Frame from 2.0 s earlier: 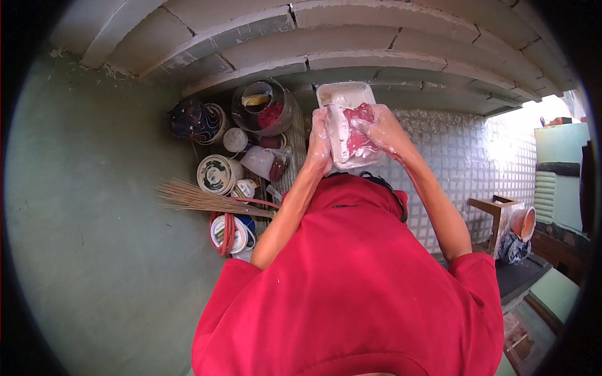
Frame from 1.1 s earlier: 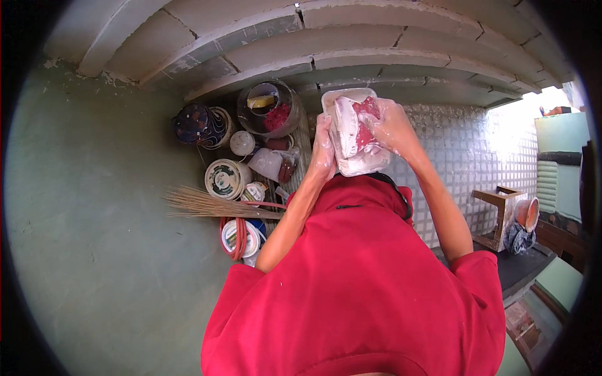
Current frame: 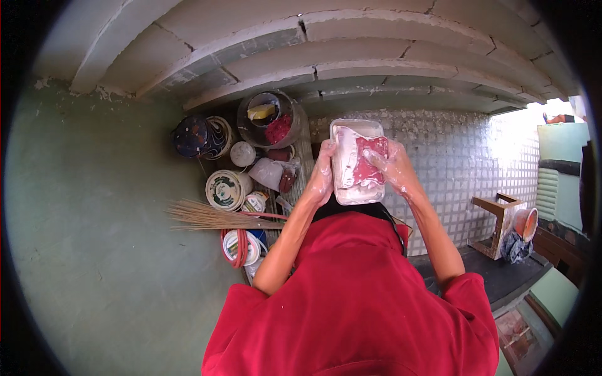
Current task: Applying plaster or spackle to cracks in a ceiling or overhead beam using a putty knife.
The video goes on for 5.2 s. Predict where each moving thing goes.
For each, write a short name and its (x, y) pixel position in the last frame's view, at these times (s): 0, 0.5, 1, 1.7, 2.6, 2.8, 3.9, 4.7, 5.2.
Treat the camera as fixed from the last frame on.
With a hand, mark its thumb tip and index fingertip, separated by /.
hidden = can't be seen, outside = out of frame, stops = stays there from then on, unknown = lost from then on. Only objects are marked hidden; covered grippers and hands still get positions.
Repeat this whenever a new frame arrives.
white rectangular plaster tub: (357, 162) (345, 150) (320, 169) (322, 184) (323, 187) (320, 188) (315, 193) stops
red plastic putty scraper: (365, 160) (385, 134) (361, 78) (348, 52) (365, 66) (335, 60) (347, 64) (391, 59) (358, 60)
left hand: (333, 145)/(345, 144) (317, 145)/(329, 139) (294, 170)/(303, 160) (297, 184)/(306, 176) (298, 186)/(307, 180) (297, 187)/(307, 181) (290, 193)/(300, 185) stops
right hand: (367, 154)/(363, 151) (391, 135)/(387, 127) (362, 82)/(364, 75) (342, 51)/(341, 49) (362, 64)/(357, 65) (333, 67)/(334, 67) (349, 79)/(344, 65) (388, 69)/(391, 59) (361, 78)/(356, 57)

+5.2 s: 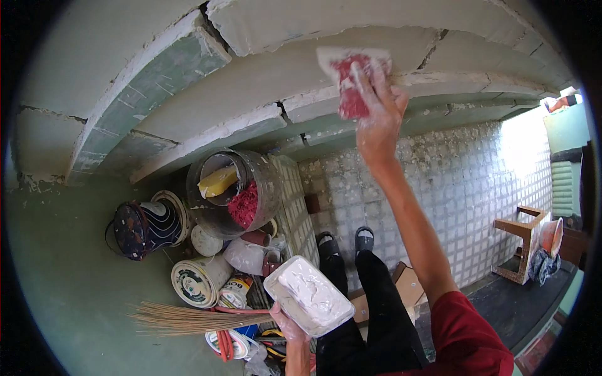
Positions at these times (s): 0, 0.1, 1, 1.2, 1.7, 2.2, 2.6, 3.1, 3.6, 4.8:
white rectangular plaster tub: (309, 296) (311, 294) (315, 293) (314, 294) (305, 298) (304, 301) (301, 304) (305, 302) (299, 305) (294, 307)
red plastic putty scraper: (355, 77) (352, 84) (303, 100) (327, 79) (321, 106) (322, 105) (355, 68) (407, 79) (290, 98) (366, 82)
left hand: (273, 303)/(288, 282) (274, 302)/(290, 282) (277, 299)/(294, 280) (277, 300)/(292, 281) (268, 304)/(284, 286) (267, 309)/(284, 289) (265, 311)/(281, 292) (268, 310)/(283, 289) (264, 311)/(278, 292) (258, 315)/(271, 295)
right hand: (365, 110)/(352, 73) (366, 112)/(352, 78) (316, 120)/(307, 92) (349, 105)/(335, 71) (340, 133)/(326, 104) (342, 128)/(334, 100) (353, 80)/(354, 59) (401, 87)/(408, 67) (303, 111)/(281, 88) (357, 97)/(360, 87)

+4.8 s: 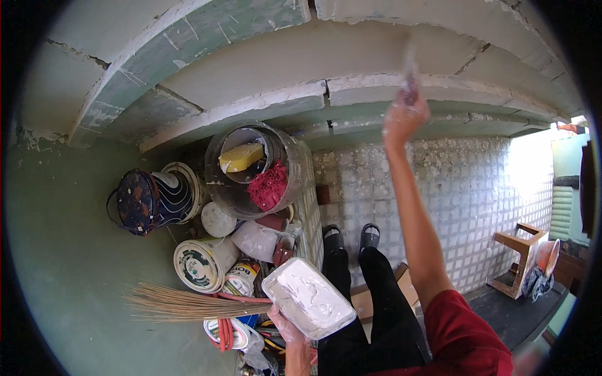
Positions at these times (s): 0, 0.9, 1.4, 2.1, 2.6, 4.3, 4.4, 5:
white rectangular plaster tub: (309, 298) (307, 299) (309, 300) (310, 303) (302, 303) (240, 334) (241, 333) (235, 325)
red plastic putty scraper: (410, 78) (296, 75) (343, 90) (381, 74) (330, 100) (296, 92) (308, 86) (301, 93)
left hand: (271, 305)/(285, 284) (269, 305)/(285, 283) (270, 306)/(284, 285) (271, 311)/(286, 289) (262, 311)/(278, 287) (206, 340)/(221, 308) (203, 342)/(218, 310) (193, 334)/(210, 304)
right hand: (400, 91)/(403, 81) (307, 96)/(293, 60) (348, 102)/(332, 80) (378, 85)/(375, 75) (331, 100)/(329, 100) (305, 109)/(300, 79) (313, 110)/(311, 81) (305, 116)/(302, 88)

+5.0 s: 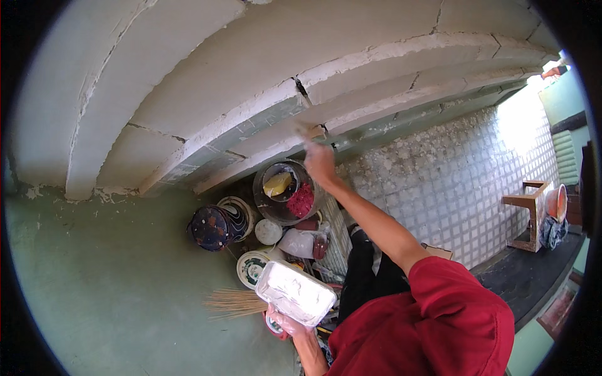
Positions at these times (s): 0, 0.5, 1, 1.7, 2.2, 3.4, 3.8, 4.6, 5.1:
white rectangular plaster tub: (295, 294) (303, 292) (306, 293) (306, 295) (301, 298) (363, 256) (382, 254) (395, 246) (395, 242)
red plastic putty scraper: (307, 136) (311, 132) (350, 111) (321, 119) (359, 115) (394, 270) (405, 254) (412, 245) (413, 248)
left hand: (268, 306)/(275, 285) (275, 304)/(284, 283) (281, 304)/(290, 284) (279, 308)/(286, 287) (276, 310)/(284, 289) (325, 270)/(347, 240) (343, 267)/(362, 236) (356, 253)/(374, 229) (358, 249)/(377, 225)
right hand: (313, 151)/(307, 133) (312, 143)/(307, 125) (347, 124)/(346, 114) (317, 130)/(315, 116) (350, 124)/(350, 113) (395, 261)/(392, 245) (408, 249)/(403, 231) (415, 240)/(407, 225) (418, 242)/(411, 227)

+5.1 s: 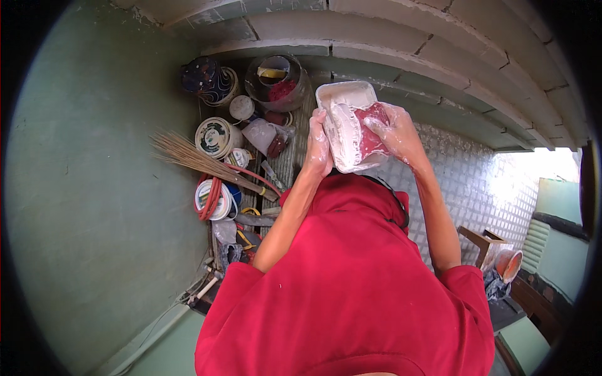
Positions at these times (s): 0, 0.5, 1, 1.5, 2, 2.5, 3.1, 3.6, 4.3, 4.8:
white rectangular plaster tub: (351, 127) (354, 124) (355, 118) (360, 117) (365, 121) (358, 125) (281, 120) (245, 141) (238, 149) (239, 148)
red plastic putty scraper: (365, 131) (368, 130) (371, 125) (373, 125) (370, 128) (364, 126) (318, 70) (307, 56) (308, 59) (304, 41)
left hand: (318, 111)/(341, 107) (320, 107)/(346, 104) (322, 102)/(347, 99) (327, 99)/(351, 98) (339, 102)/(354, 104) (329, 107)/(347, 109) (249, 114)/(272, 106) (215, 137)/(236, 129) (208, 147)/(226, 140) (210, 146)/(229, 138)
right hand: (371, 122)/(369, 113) (373, 120)/(370, 113) (378, 117)/(375, 109) (379, 117)/(377, 109) (377, 118)/(376, 110) (365, 119)/(360, 117) (331, 70)/(329, 61) (309, 61)/(312, 57) (309, 59)/(314, 57) (307, 37)/(314, 36)

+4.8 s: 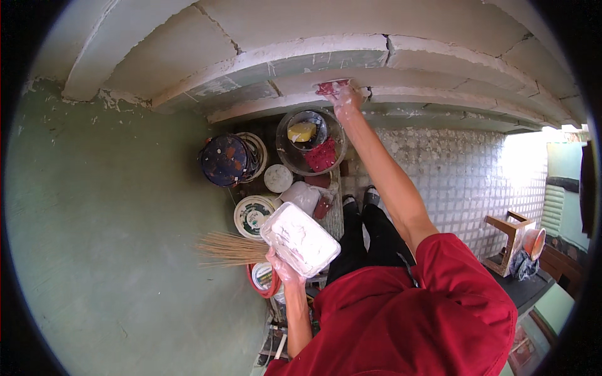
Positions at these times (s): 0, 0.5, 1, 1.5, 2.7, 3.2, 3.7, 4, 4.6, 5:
white rectangular plaster tub: (300, 240) (300, 240) (301, 240) (300, 241) (289, 249) (290, 249) (290, 247) (290, 245) (292, 245) (288, 249)
red plastic putty scraper: (332, 87) (337, 91) (332, 94) (319, 97) (306, 86) (306, 87) (299, 90) (332, 108) (353, 107) (354, 96)
left hand: (270, 247)/(282, 227) (270, 248)/(281, 229) (270, 247)/(283, 229) (269, 248)/(283, 230) (260, 258)/(272, 238) (261, 258)/(273, 239) (260, 257)/(272, 237) (260, 255)/(271, 236) (262, 254)/(273, 235) (258, 259)/(269, 239)
right hand: (335, 84)/(341, 79) (337, 91)/(343, 87) (333, 92)/(340, 89) (317, 96)/(321, 92) (309, 86)/(314, 82) (309, 90)/(316, 83) (302, 95)/(312, 85) (330, 107)/(333, 105) (350, 108)/(349, 104) (356, 94)/(358, 89)

